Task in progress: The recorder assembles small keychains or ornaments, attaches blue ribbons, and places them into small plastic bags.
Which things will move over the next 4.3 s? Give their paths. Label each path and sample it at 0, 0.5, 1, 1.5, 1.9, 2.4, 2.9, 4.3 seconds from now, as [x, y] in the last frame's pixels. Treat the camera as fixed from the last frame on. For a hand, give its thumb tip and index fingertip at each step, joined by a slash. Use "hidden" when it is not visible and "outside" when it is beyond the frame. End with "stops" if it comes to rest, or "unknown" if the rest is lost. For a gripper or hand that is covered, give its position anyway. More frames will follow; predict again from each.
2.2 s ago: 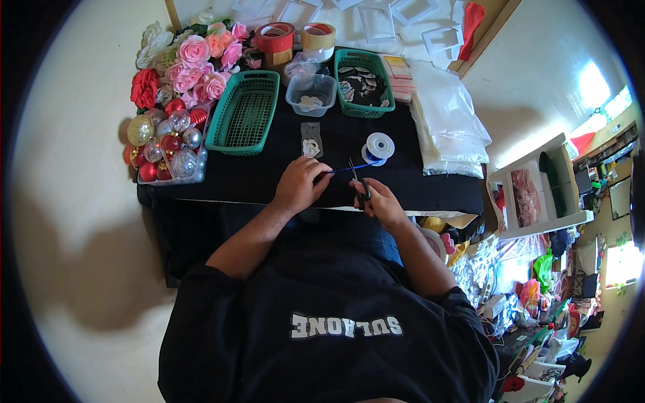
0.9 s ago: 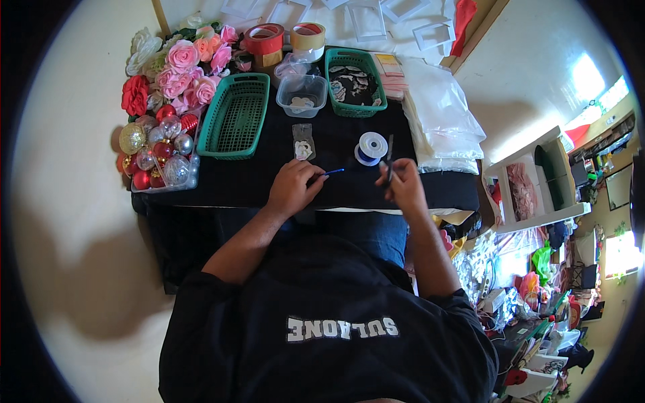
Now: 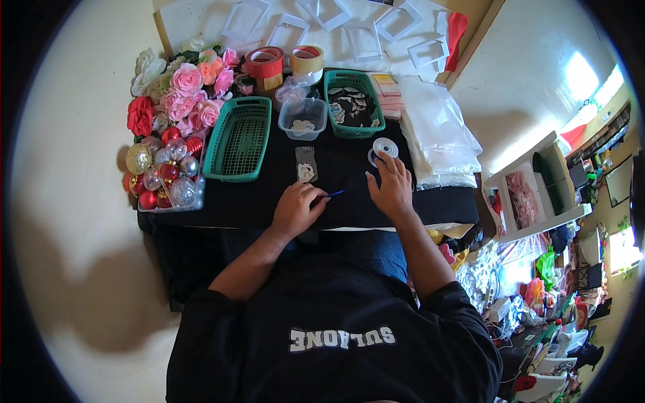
short piece of blue ribbon: [334, 194] [329, 192] [338, 189] [334, 190] [333, 190] [327, 185] [320, 180] [316, 186]
small light blue tag: hidden hidden hidden hidden hidden [300, 103] [311, 177] [313, 187]
left hand: [327, 201]/[322, 197] [324, 199]/[321, 194] [320, 194]/[320, 184] [297, 127]/[293, 122] [294, 124]/[291, 117] [300, 109]/[298, 103] [309, 180]/[310, 178] [316, 194]/[315, 183]
right hand: [370, 177]/[376, 161] [338, 184]/[335, 186] [346, 184]/[340, 184] [346, 182]/[340, 183] [345, 182]/[340, 182] [346, 181]/[341, 182] [326, 192]/[328, 187] [318, 197]/[321, 186]

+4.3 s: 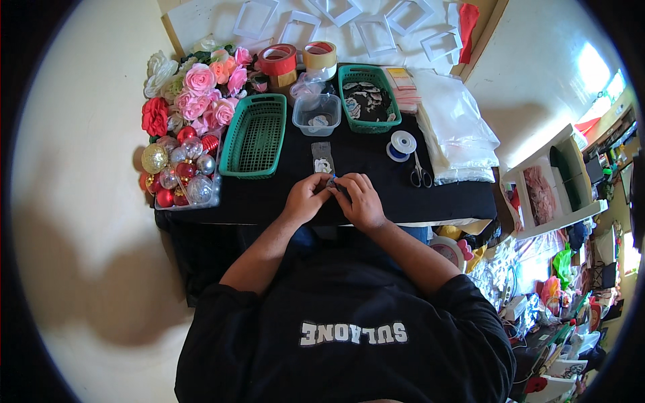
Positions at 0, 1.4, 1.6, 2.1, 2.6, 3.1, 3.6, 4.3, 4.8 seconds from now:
short piece of blue ribbon: [334, 181] [355, 167] [351, 166] [344, 166] [343, 170] [339, 170] [343, 171] [344, 176] [339, 177]
small clear bag with a keychain inside: [322, 159] [322, 159] [322, 159] [338, 165] [334, 170] [336, 171] [337, 175] [335, 179] [335, 180]
small light blue tag: [331, 182] [348, 178] [349, 183] [363, 177] [361, 177] [359, 178] [358, 178] [355, 180] [352, 184]
left hand: [333, 190]/[333, 179] [329, 173]/[319, 162] [328, 166]/[310, 154] [335, 171]/[335, 162] [332, 175]/[334, 168] [339, 176]/[337, 168] [339, 179]/[337, 172] [338, 174]/[339, 179] [333, 173]/[337, 178]
right hand: [335, 192]/[338, 182] [346, 178]/[353, 178] [347, 177]/[352, 177] [351, 175]/[352, 173] [349, 177]/[352, 173] [348, 179]/[353, 175] [352, 174]/[353, 170] [349, 175]/[353, 174] [341, 184]/[349, 180]

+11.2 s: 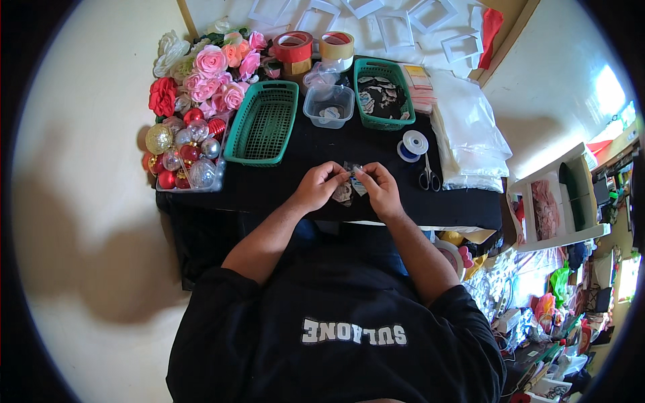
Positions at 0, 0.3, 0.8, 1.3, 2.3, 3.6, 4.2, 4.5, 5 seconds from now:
small clear bag with a keychain inside: [345, 186] [346, 187] [345, 183] [250, 132] [239, 145] stops
small light blue tag: [359, 185] [360, 185] [358, 179] [242, 118] [234, 131] stops
left hand: [347, 175]/[345, 178] [348, 175]/[346, 178] [347, 171]/[345, 164] [243, 136]/[240, 125] [236, 144]/[231, 134] [337, 108]/[335, 97] [393, 121]/[391, 111] [391, 122]/[393, 111] [385, 118]/[386, 111]

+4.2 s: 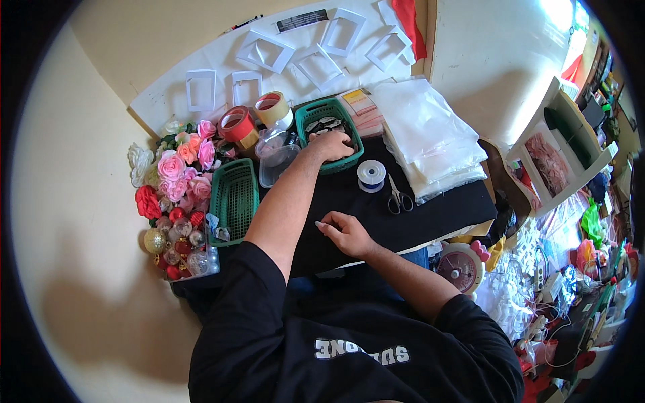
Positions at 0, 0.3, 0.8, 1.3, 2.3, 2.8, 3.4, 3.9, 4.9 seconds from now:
white patterned keychain: hidden hidden [346, 143] [334, 136] [310, 220] stops
left hand: [351, 155]/[348, 145] [349, 157]/[350, 144] [343, 155]/[343, 148] [332, 141]/[333, 126] [311, 219]/[297, 225] [310, 219]/[300, 224] [307, 220]/[298, 223] [307, 220]/[298, 223] [313, 223]/[306, 208]
right hand: [319, 226]/[323, 229] [318, 225]/[322, 228] [318, 225]/[322, 227] [318, 223]/[323, 227] [321, 225]/[325, 226] [402, 191]/[405, 192] [429, 154]/[435, 145] [428, 155]/[428, 150] [331, 203]/[334, 195]

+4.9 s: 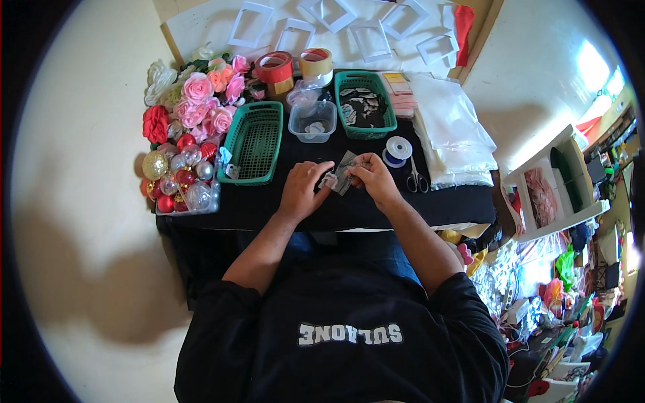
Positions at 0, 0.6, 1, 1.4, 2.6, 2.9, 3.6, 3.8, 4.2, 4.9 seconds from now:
white patterned keychain: [330, 181] [328, 181] [329, 184] [330, 182] [348, 168] [345, 169] [337, 173] [338, 174] [334, 176] [332, 176]
small clear plastic bag: [345, 172] [305, 156] [312, 169] [313, 166] [318, 183] [322, 186] stops
left hand: [330, 182]/[329, 164] [308, 163]/[304, 162] [306, 162]/[308, 163] [310, 162]/[311, 167] [318, 168]/[317, 169] [321, 171]/[321, 173] [326, 178]/[323, 175] stops
right hand: [351, 167]/[355, 161] [335, 174]/[341, 163] [332, 183]/[338, 170] [325, 188]/[338, 171] [350, 160]/[355, 157] [347, 162]/[350, 161] [342, 168]/[341, 168] stops

